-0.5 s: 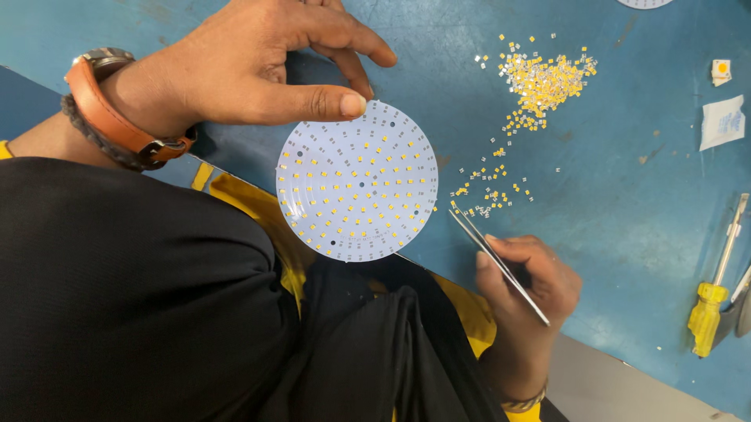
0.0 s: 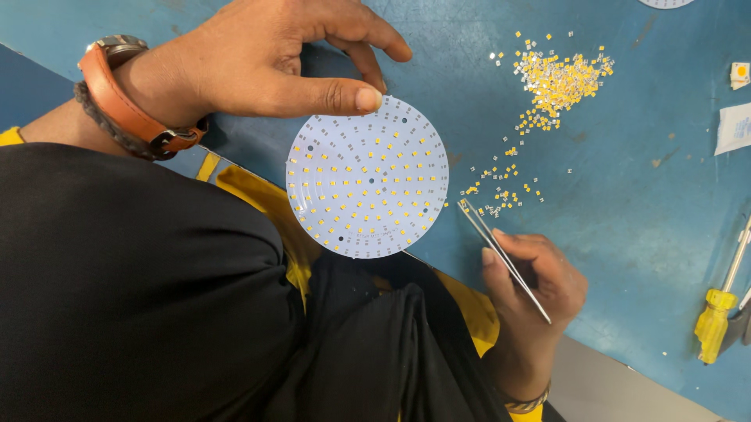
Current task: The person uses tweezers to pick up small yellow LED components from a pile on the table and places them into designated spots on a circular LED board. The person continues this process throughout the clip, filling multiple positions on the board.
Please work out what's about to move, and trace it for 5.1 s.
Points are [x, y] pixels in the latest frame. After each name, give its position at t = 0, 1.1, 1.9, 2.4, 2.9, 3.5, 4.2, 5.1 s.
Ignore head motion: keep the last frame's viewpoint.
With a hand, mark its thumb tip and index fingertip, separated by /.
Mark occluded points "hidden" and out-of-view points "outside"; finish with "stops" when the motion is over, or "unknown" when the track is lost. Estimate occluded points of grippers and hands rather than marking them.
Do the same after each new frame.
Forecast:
metal tweezers: [506, 261] [500, 275] [513, 278] [501, 271] [464, 297] [510, 281] stops
tiny yellow LED chip: hidden hidden [460, 210] [458, 211] [414, 241] hidden hidden hidden
left hand: [371, 112]/[397, 54] [372, 110]/[396, 56] [370, 117]/[396, 63] [371, 120]/[396, 62] [370, 117]/[393, 60] [365, 113]/[390, 59] [367, 102]/[388, 55] [361, 99]/[386, 56]
right hand: [484, 247]/[499, 236] [476, 261]/[491, 256] [489, 260]/[501, 254] [485, 256]/[498, 248] [443, 280]/[465, 281] [495, 263]/[509, 258] [491, 260]/[505, 257] [498, 257]/[511, 251]

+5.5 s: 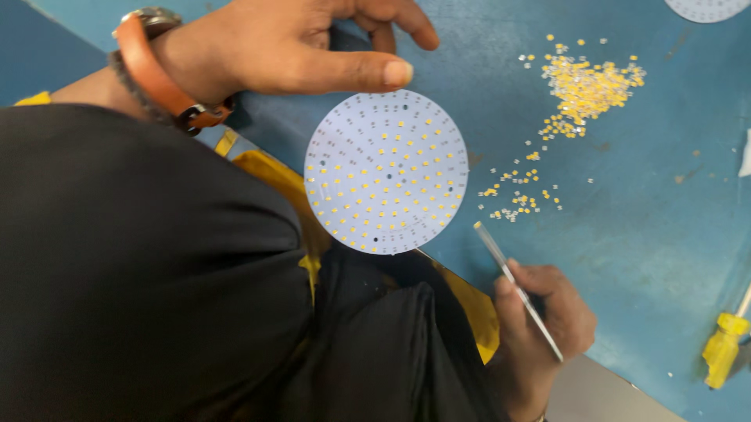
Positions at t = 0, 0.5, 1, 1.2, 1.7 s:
metal tweezers: [520, 292] [483, 293] [525, 271] [510, 279] [510, 277]
tiny yellow LED chip: [478, 225] [436, 233] hidden hidden hidden
tiny yellow LED chip: hidden hidden [490, 203] [467, 213] [468, 213]
left hand: [404, 83]/[425, 44] [405, 87]/[426, 45] [402, 102]/[427, 58] stops
right hand: [498, 270]/[512, 269] [467, 279]/[482, 273] [507, 255]/[522, 247] [497, 263]/[511, 253] [495, 263]/[511, 251]

